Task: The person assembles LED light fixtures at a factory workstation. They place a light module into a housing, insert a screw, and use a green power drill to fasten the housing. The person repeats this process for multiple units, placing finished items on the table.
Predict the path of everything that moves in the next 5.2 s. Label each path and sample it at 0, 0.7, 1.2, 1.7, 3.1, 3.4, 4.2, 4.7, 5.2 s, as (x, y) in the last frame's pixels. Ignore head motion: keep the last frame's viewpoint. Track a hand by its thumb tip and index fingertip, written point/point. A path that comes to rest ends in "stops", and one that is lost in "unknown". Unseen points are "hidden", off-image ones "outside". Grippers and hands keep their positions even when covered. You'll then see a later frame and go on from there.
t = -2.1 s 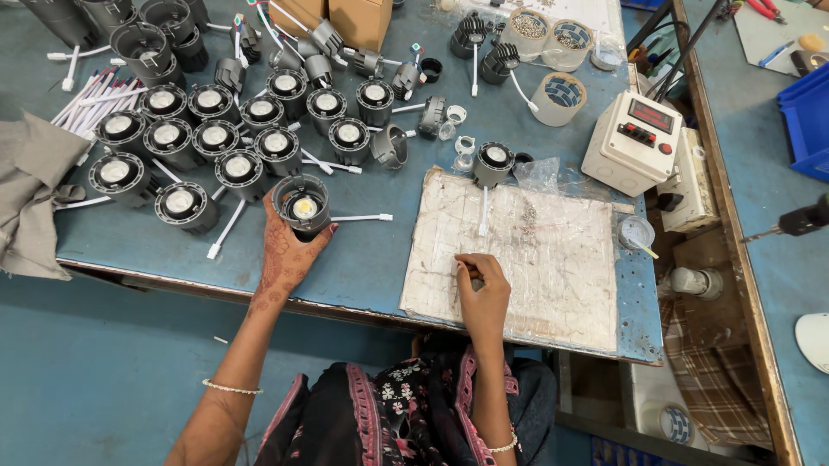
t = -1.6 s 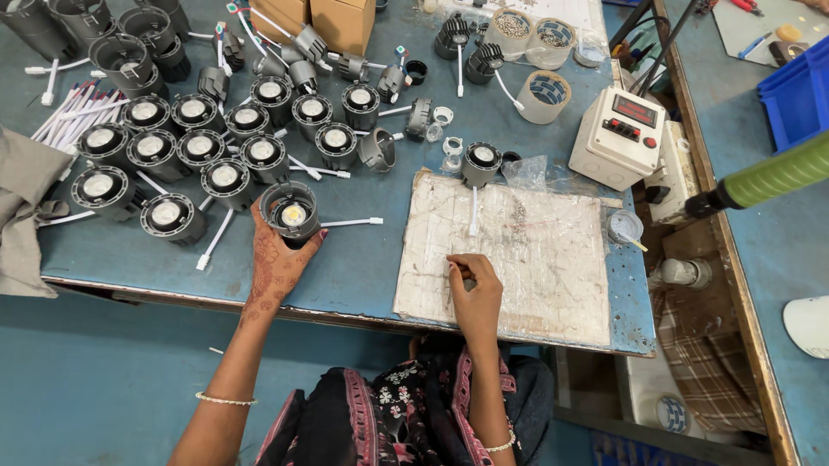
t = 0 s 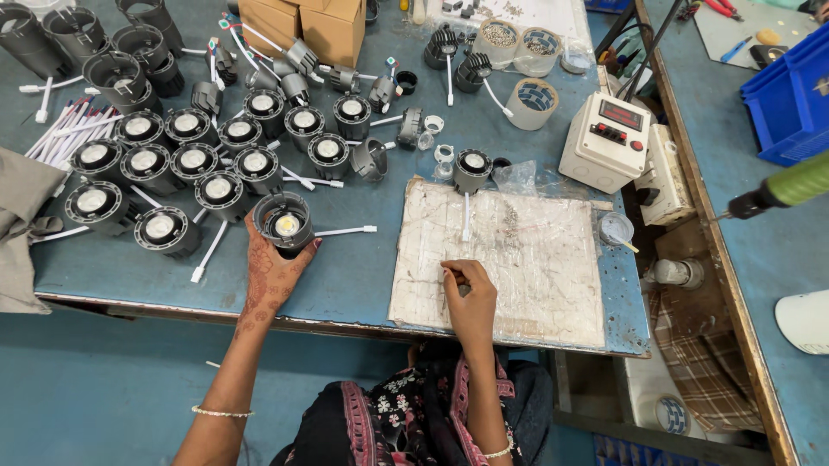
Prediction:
assembled grey light fixture with housing: (284, 224) (284, 223) (268, 218) (265, 218) (238, 229) stops
grey ring-shaped housing: (369, 160) (369, 160) (369, 160) (369, 160) (369, 160) (369, 160) (369, 160) (373, 166) (472, 290)
left hand: (321, 241)/(269, 203) (319, 241)/(270, 203) (304, 235)/(245, 201) (301, 233)/(220, 205) (209, 250)/(143, 207) (196, 240)/(112, 208) (209, 234)/(137, 203) (194, 252)/(136, 220) (355, 167)/(298, 138)
right hand: (448, 271)/(445, 264) (449, 273)/(446, 266) (447, 272)/(445, 266) (447, 272)/(445, 266) (445, 273)/(442, 266) (443, 273)/(440, 266) (424, 247)/(421, 239) (360, 179)/(373, 144) (472, 304)/(492, 281)

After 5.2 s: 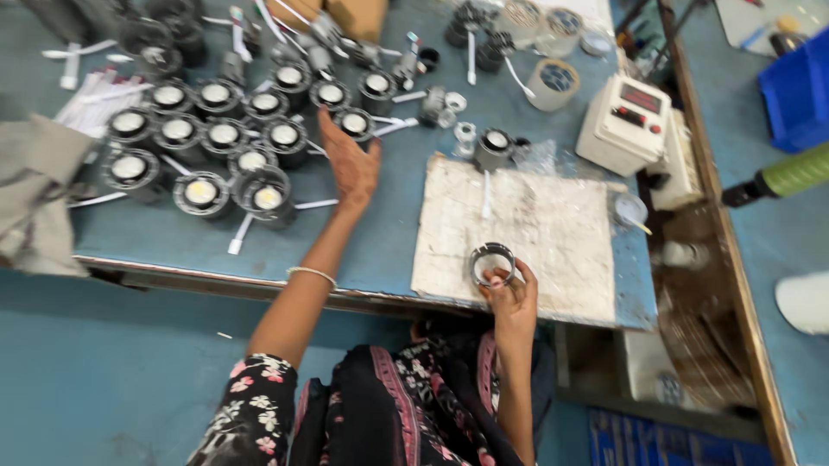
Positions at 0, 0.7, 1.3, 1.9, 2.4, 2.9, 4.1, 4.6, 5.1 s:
round LED module with white cable: (355, 128) (419, 163) (481, 265) (482, 264) (482, 264) (480, 265) (486, 262) (481, 295) (481, 286)
grey ring-shaped housing: (491, 265) (521, 302) (545, 260) (496, 254) (493, 255) (491, 257) (495, 260) (491, 268) (484, 260)
left hand: (378, 139)/(322, 107) (438, 200)/(408, 142) (484, 296)/(484, 244) (487, 293)/(484, 245) (485, 293)/(482, 246) (485, 294)/(483, 248) (479, 299)/(492, 234) (482, 321)/(500, 246) (479, 319)/(490, 233)
right hand: (494, 278)/(513, 257) (510, 319)/(540, 282) (531, 272)/(551, 230) (479, 283)/(499, 223) (476, 286)/(495, 224) (474, 286)/(494, 225) (473, 285)/(513, 224) (486, 282)/(492, 249) (469, 292)/(512, 254)

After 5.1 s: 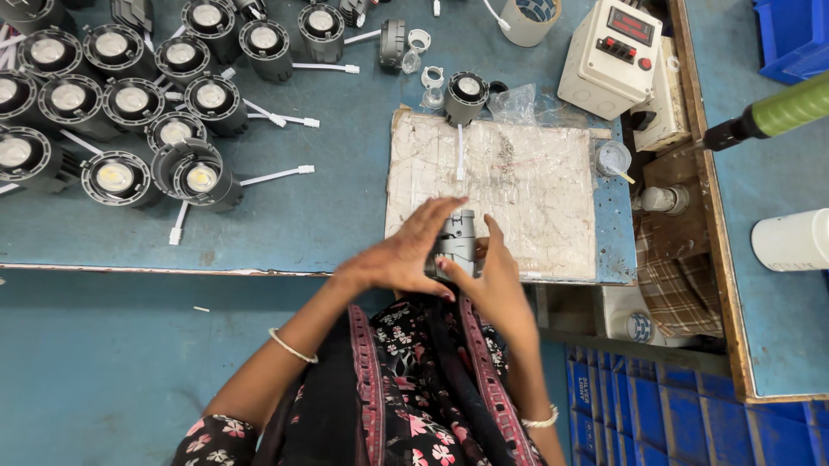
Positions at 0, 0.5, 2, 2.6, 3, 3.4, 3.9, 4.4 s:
green power drill: (788, 110) (788, 110) (788, 110) (788, 110) (788, 110) (788, 110) (788, 110) (725, 151)
small screw: hidden hidden (505, 177) (475, 230) (463, 232) (463, 231) hidden hidden
left hand: (454, 291)/(463, 197) (473, 217)/(484, 216) (471, 214)/(481, 210) stops
right hand: (442, 262)/(488, 216) (441, 260)/(481, 242) (507, 183)/(511, 176) (480, 235)/(481, 223) (469, 239)/(471, 229) (477, 247)/(475, 227) (805, 165)/(783, 167) outside/(685, 140)

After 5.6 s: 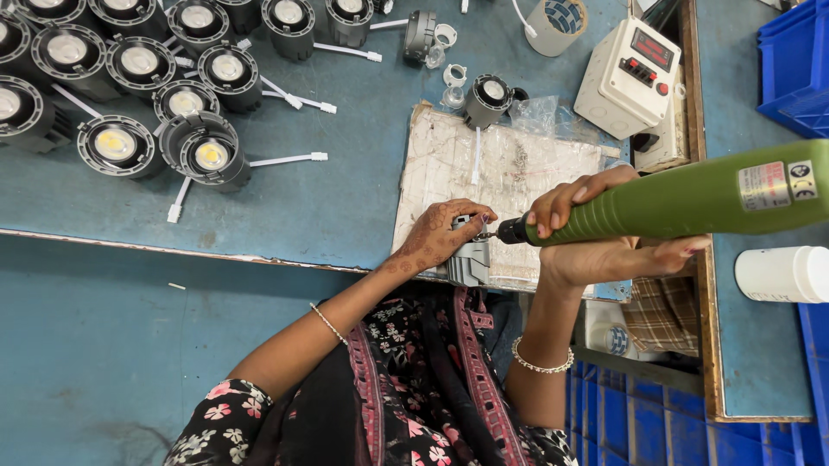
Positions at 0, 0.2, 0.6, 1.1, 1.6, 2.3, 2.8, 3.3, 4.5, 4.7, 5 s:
green power drill: (686, 199) (679, 219) (647, 226) (748, 194) (765, 187) outside stops
right hand: (695, 273)/(587, 214) (668, 287)/(579, 218) (613, 268)/(553, 205) (802, 251)/(698, 199) outside/(733, 186) (449, 271)/(518, 244) (448, 264)/(497, 242) (446, 263)/(497, 241) (496, 249)/(497, 243) (501, 244)/(504, 237) (503, 248)/(505, 240)

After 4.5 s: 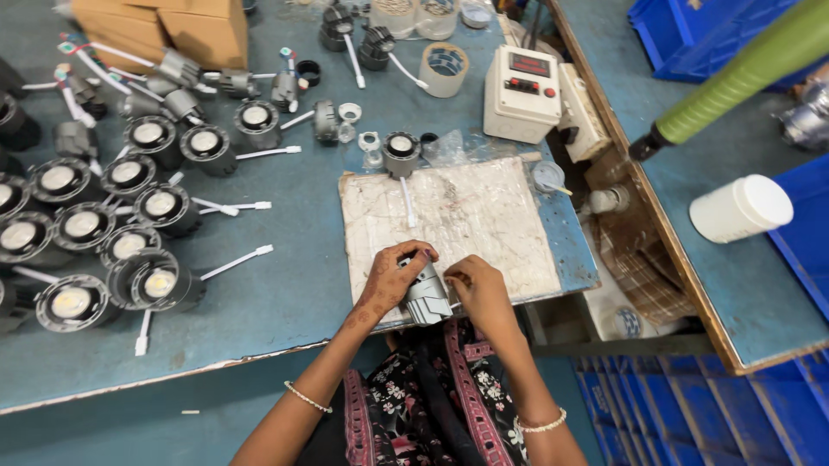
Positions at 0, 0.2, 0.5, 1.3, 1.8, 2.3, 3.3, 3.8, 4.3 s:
green power drill: (738, 75) (738, 75) (738, 75) (738, 75) (738, 75) (738, 75) (677, 61) (622, 166) (559, 174)
small screw: (444, 274) (449, 267) (440, 272) (421, 273) hidden hidden hidden hidden hidden
right hand: (449, 279)/(448, 273) (451, 274)/(452, 266) (449, 277)/(449, 270) (427, 285)/(425, 272) (434, 294)/(431, 274) (434, 290)/(430, 276) outside (678, 201)/(549, 192) (566, 206)/(506, 183)

